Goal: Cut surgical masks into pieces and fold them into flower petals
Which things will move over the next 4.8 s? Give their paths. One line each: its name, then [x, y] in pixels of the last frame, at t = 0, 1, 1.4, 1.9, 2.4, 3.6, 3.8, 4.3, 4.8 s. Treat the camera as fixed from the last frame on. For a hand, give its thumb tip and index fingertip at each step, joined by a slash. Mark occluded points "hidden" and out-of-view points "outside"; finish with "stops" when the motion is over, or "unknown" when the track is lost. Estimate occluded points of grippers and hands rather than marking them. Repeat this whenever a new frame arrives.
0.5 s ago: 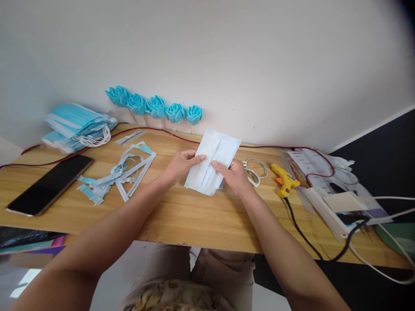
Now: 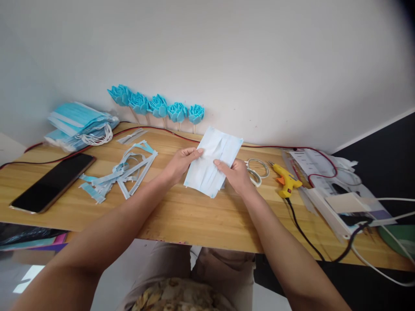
light blue surgical mask: [213, 162] [218, 149] [213, 164] [211, 169] [210, 179] [208, 178] [204, 173] [211, 164] [210, 158]
left hand: [206, 150]/[204, 159] [210, 157]/[208, 158] [211, 159]/[208, 162] [208, 156]/[207, 158] [209, 156]/[206, 160] [208, 158]/[205, 161] [206, 154]/[205, 158] [212, 160]/[211, 160] [207, 153]/[206, 154]
right hand: [215, 161]/[216, 167] [214, 163]/[215, 167] [215, 161]/[214, 167] [216, 161]/[218, 169] [214, 161]/[215, 166] [219, 157]/[221, 167] [217, 158]/[217, 166] [221, 156]/[218, 159] [219, 157]/[218, 162]

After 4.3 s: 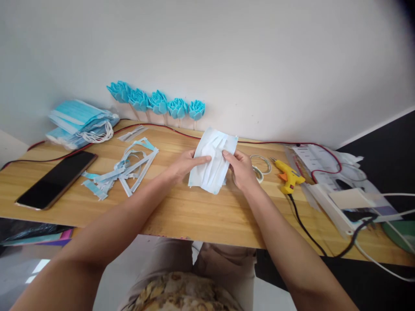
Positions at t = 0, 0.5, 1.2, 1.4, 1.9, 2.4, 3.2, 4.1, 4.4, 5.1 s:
light blue surgical mask: [213, 161] [211, 155] [209, 142] [207, 139] [207, 144] [211, 153] [211, 172] [208, 167] [207, 172] [214, 150]
left hand: [214, 156]/[212, 156] [208, 149]/[207, 150] [206, 149]/[205, 149] [203, 146]/[203, 148] [210, 154]/[209, 152] [212, 153]/[210, 156] [214, 157]/[212, 157] [209, 152]/[206, 156] [212, 160]/[205, 162] [192, 139]/[189, 146]
right hand: [223, 152]/[219, 155] [221, 153]/[220, 159] [217, 155]/[218, 163] [220, 153]/[219, 162] [218, 155]/[220, 165] [220, 154]/[220, 161] [221, 153]/[227, 165] [227, 149]/[226, 155] [224, 152]/[225, 160] [242, 142]/[242, 157]

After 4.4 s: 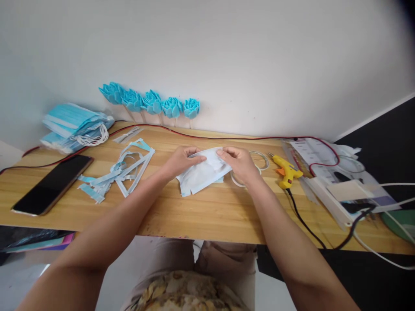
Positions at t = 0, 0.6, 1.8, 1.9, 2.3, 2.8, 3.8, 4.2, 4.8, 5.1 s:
light blue surgical mask: [204, 170] [210, 148] [203, 132] [195, 137] [207, 160] [205, 168] [196, 158] [196, 159] [195, 154] [206, 167]
white-handled scissors: [237, 178] [237, 178] [237, 178] [237, 178] [237, 178] [237, 178] [239, 166] [254, 160] [269, 139] [240, 146]
left hand: [208, 158]/[202, 161] [187, 138]/[185, 146] [198, 141]/[207, 136] [198, 142]/[202, 136] [209, 159]/[210, 161] [212, 161]/[209, 163] [202, 154]/[201, 152] [204, 156]/[202, 153] [204, 149]/[200, 150] [215, 164]/[214, 163]
right hand: [220, 149]/[222, 158] [238, 139]/[239, 154] [220, 147]/[218, 142] [212, 154]/[211, 149] [231, 141]/[214, 149] [217, 151]/[215, 154] [241, 160]/[242, 161] [243, 163]/[247, 150] [263, 135]/[248, 136] [228, 153]/[229, 139]

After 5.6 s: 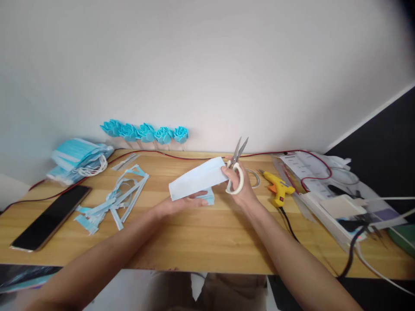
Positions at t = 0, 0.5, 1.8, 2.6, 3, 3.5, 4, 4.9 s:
light blue surgical mask: [198, 179] [184, 166] [168, 167] [169, 167] [170, 166] [171, 166] [172, 166] [177, 170]
white-handled scissors: [235, 168] [229, 175] [207, 186] stops
left hand: [207, 201]/[210, 184] [189, 165]/[197, 161] [188, 170]/[186, 185] [189, 171]/[186, 184] [189, 170]/[187, 184] [189, 170]/[186, 184] [188, 171]/[185, 185] [194, 174]/[190, 190]
right hand: [223, 167]/[226, 160] [219, 171]/[218, 161] [204, 186]/[198, 178] [204, 186]/[198, 179] [204, 185]/[198, 180] [203, 187]/[199, 180] [203, 186]/[198, 180] [205, 184]/[207, 191]

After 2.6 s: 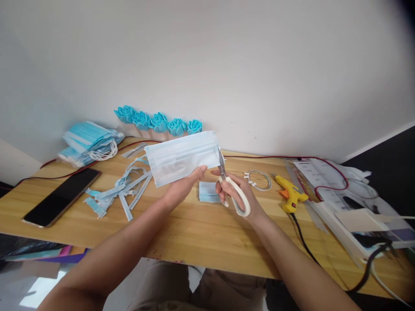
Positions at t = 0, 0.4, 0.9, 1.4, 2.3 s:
light blue surgical mask: [184, 158] [185, 157] [186, 157] [187, 157] [191, 162]
right hand: [220, 181]/[211, 174] [220, 181]/[211, 175] [219, 182]/[212, 175] [220, 182]/[211, 175] [222, 179]/[221, 187]

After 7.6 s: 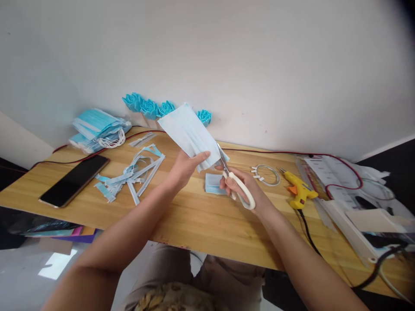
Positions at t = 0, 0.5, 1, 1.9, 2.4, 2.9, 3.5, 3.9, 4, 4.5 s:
light blue surgical mask: [191, 136] [189, 133] [192, 135] [192, 135] [193, 137] [192, 139] [197, 142] stops
left hand: [210, 152]/[207, 142] [209, 151]/[206, 140] [210, 154]/[208, 146] [209, 154]/[207, 144] [210, 151]/[208, 145] [214, 155]/[210, 146] [221, 163]/[216, 140] [218, 159]/[215, 148] [216, 157]/[214, 151] [217, 157]/[212, 151]
right hand: [222, 178]/[215, 170] [223, 179]/[214, 171] [222, 181]/[214, 172] [221, 184]/[214, 173] [219, 185]/[213, 174] [224, 183]/[214, 179] [221, 183]/[221, 186] [221, 183]/[221, 184] [220, 183]/[223, 186] [220, 181]/[220, 183]

